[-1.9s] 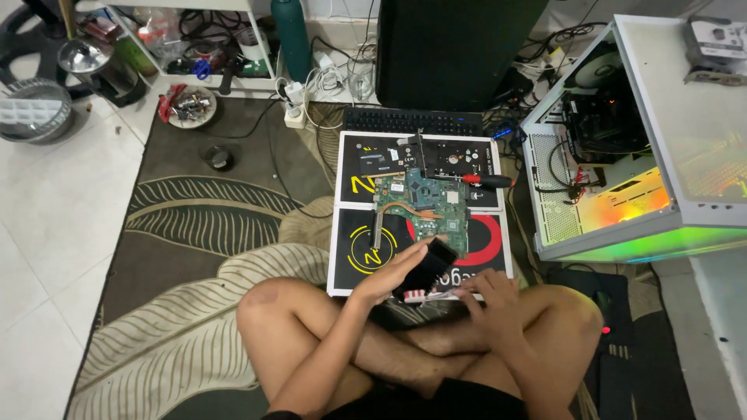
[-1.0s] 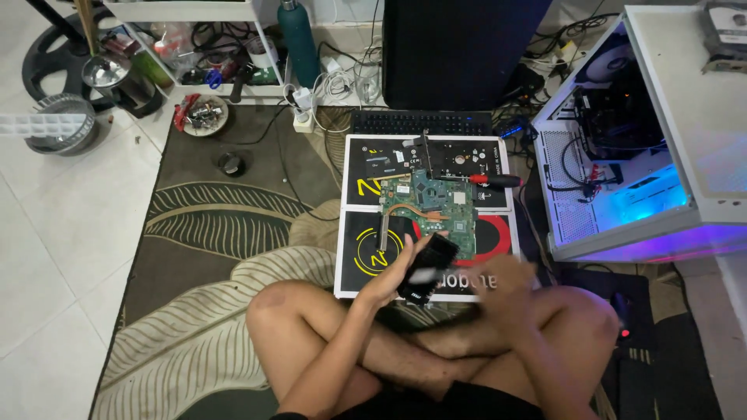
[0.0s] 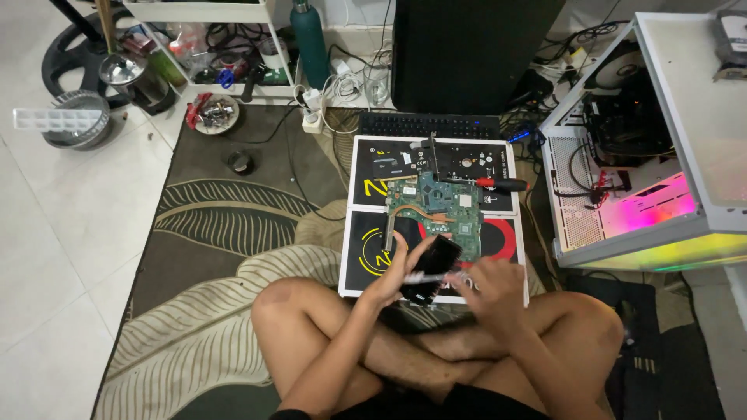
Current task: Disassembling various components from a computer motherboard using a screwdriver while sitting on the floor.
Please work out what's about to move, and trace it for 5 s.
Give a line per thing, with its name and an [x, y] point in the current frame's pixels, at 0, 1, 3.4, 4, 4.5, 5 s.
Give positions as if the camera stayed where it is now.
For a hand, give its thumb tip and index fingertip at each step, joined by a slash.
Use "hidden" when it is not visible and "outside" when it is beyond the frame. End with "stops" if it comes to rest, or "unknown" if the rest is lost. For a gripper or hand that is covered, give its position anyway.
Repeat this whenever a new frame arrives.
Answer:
black finned heatsink: [432, 270] [419, 264] stops
red and white toothbrush: [449, 276] [499, 241] [458, 275] stops
left hand: [391, 230]/[441, 234] [427, 246]/[429, 232] [422, 244]/[417, 218] stops
right hand: [459, 266]/[471, 274] [508, 243]/[492, 253] [629, 312]/[634, 277] outside/[694, 408] unknown

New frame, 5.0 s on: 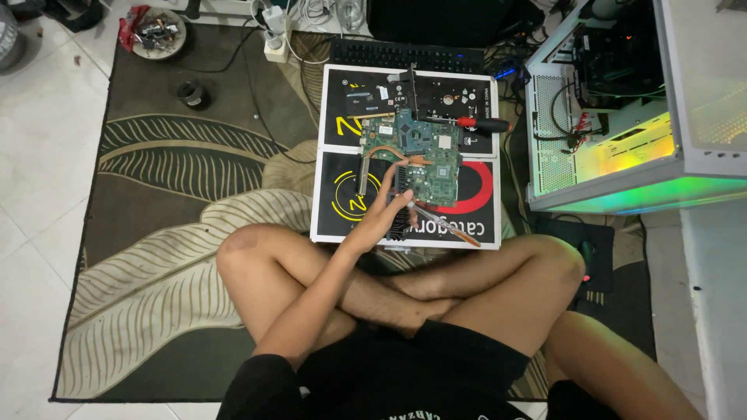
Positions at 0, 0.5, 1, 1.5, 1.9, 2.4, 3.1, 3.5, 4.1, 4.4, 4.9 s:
red and white toothbrush: [444, 224] [442, 228] [445, 209] [419, 241] [444, 210] [434, 209] [414, 239] [432, 215] [436, 203] [434, 208] [436, 201]
left hand: [413, 191]/[405, 160] [412, 196]/[407, 166] [395, 178]/[406, 156] [387, 186]/[409, 177] [388, 182]/[410, 174] [386, 179]/[407, 175] [389, 186]/[401, 180] [391, 184]/[401, 175] [386, 185]/[401, 178] [386, 188]/[404, 181] [390, 188]/[407, 182]
right hand: [662, 363]/[649, 324] [474, 237]/[467, 221] [445, 221]/[443, 213] [403, 249]/[428, 236] [425, 216]/[455, 212] [413, 216]/[443, 206] [399, 241]/[426, 232] [407, 219]/[440, 214] [418, 220]/[436, 212] [411, 221]/[438, 214] [417, 203]/[446, 200]

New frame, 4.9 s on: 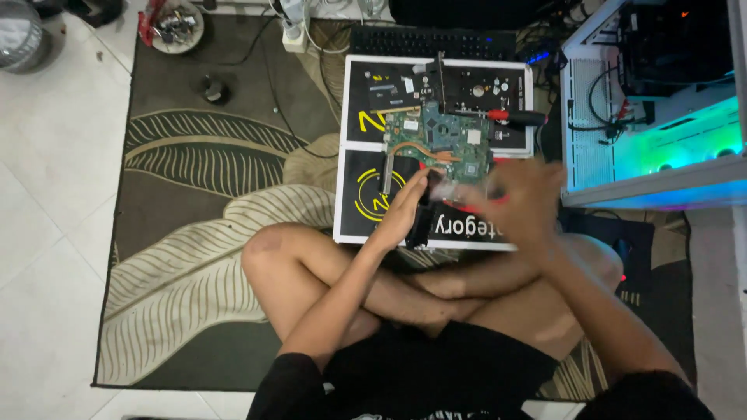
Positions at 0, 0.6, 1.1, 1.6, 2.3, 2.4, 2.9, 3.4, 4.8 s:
black finned heatsink: [423, 211] [422, 207] [424, 207] [427, 200] [423, 205] [425, 206] [423, 205] [425, 194] [443, 200]
red and white toothbrush: [475, 194] [479, 186] [456, 214] [448, 231] [465, 206] [457, 219] [477, 174] [484, 177] [497, 193]
left hand: [424, 179]/[443, 171] [421, 178]/[439, 170] [421, 176]/[439, 167] [423, 174]/[441, 165] [420, 173]/[438, 163] [420, 174]/[438, 164] [422, 175]/[440, 164] [433, 180]/[428, 163] [456, 213]/[456, 178]
right hand: [455, 196]/[486, 193] [452, 202]/[484, 198] [435, 215]/[473, 209] [437, 234]/[467, 220] [444, 214]/[480, 209] [435, 224]/[470, 218] [455, 184]/[486, 186] [469, 175]/[492, 178] [481, 192]/[495, 202]

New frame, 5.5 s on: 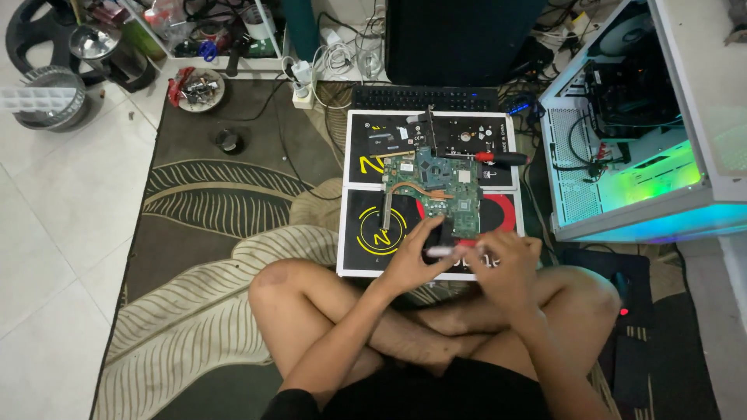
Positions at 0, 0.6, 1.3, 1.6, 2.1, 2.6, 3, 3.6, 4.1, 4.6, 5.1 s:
red and white toothbrush: [468, 250] [475, 261] [483, 258] [477, 262] [459, 272] [451, 282] [459, 270] [479, 257] [463, 270] [451, 277] [451, 278]
left hand: [455, 260]/[443, 219] [459, 255]/[458, 228] [461, 252]/[460, 235] stops
right hand: [455, 249]/[477, 258] [476, 282]/[474, 273] [487, 287]/[482, 274] [471, 296]/[465, 284] [467, 296]/[462, 281] [466, 302]/[459, 292] [471, 293]/[464, 284] [473, 290]/[467, 283] [469, 291]/[462, 282] [467, 297]/[460, 286] [463, 296]/[458, 285]

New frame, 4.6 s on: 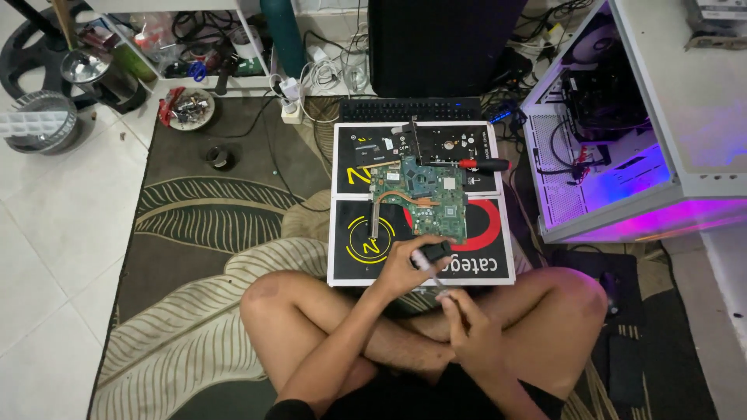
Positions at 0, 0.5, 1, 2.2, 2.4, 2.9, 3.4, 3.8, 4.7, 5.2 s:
black finned heatsink: [432, 253] [433, 252] [431, 252] [412, 245] [416, 243] [415, 248] stops
red and white toothbrush: [439, 285] [439, 286] [449, 279] [480, 257] [470, 260] [453, 251] [464, 221] [451, 238] [433, 251] [456, 209]
left hand: [448, 263]/[447, 242] [448, 263]/[448, 243] [447, 262]/[449, 241] [399, 222]/[415, 215] [410, 218]/[416, 210] [411, 218]/[423, 214] [409, 221]/[428, 215] [414, 215]/[432, 217] [382, 213]/[426, 212] [381, 213]/[428, 214]
right hand: [455, 303]/[448, 293] [451, 303]/[446, 292] [467, 297]/[458, 290] [488, 264]/[482, 257] [457, 273]/[465, 265] [446, 249]/[464, 235] [453, 230]/[473, 217] [435, 247]/[455, 233] [420, 255]/[444, 241] [440, 220]/[465, 218]

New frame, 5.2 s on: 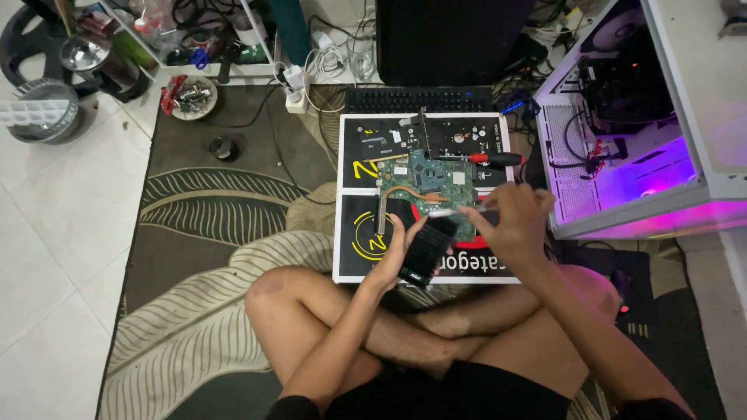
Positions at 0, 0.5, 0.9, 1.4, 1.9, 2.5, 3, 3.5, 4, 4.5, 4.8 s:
red and white toothbrush: [469, 210] [452, 247] [464, 225] [468, 223] [455, 267] [460, 262] [454, 264] [474, 225] [448, 255] [445, 271] [445, 272]
left hand: [391, 213]/[438, 213] [395, 209]/[444, 212] [387, 215]/[440, 215] [391, 215]/[436, 213] [421, 222]/[430, 213] [426, 226]/[442, 216] [407, 213]/[441, 212] [396, 215]/[443, 217] stops
right hand: [452, 221]/[478, 220] [442, 247]/[470, 239] [441, 237]/[474, 231] [459, 230]/[477, 225] [456, 264]/[469, 253] [454, 256]/[474, 252] [446, 262]/[467, 258] [460, 236]/[481, 238] [443, 252]/[465, 244] [438, 263]/[463, 258] [439, 263]/[462, 259]

